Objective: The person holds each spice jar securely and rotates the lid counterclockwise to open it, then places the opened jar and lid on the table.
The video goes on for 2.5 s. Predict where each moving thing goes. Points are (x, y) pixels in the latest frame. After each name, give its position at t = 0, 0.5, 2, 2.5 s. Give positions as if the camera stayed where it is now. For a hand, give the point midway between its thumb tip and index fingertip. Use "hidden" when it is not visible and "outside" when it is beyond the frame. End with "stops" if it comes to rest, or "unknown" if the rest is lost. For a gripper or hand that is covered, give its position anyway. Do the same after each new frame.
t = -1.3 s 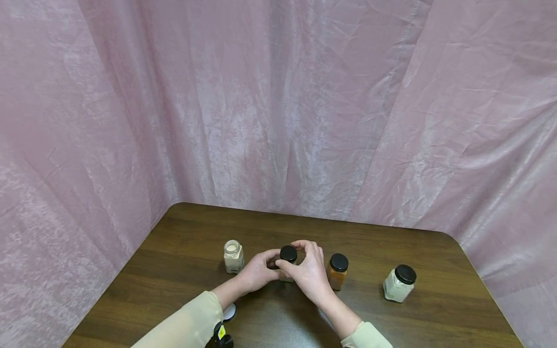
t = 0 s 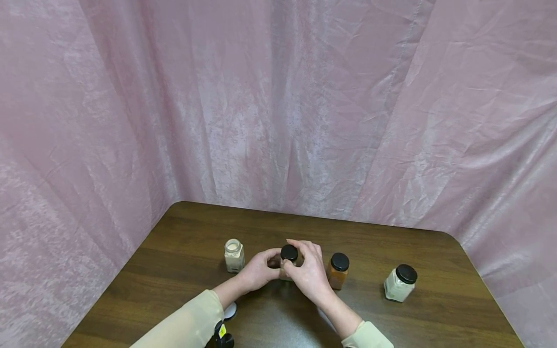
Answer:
black lid of the beige spice jar: (289, 252) (289, 252) (305, 261) (305, 284)
right hand: (284, 250) (283, 249) (300, 260) (299, 283)

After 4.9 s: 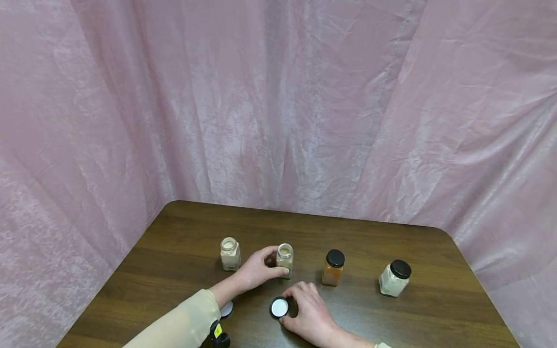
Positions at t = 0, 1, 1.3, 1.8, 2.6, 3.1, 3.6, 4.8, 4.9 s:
left hand: (284, 259) (272, 233) (270, 231) (296, 247) (333, 272) (327, 261) (332, 264) (336, 266) (336, 266)
right hand: (280, 307) (285, 302) (301, 291) (346, 260) (353, 250) (343, 254) (330, 255) stops

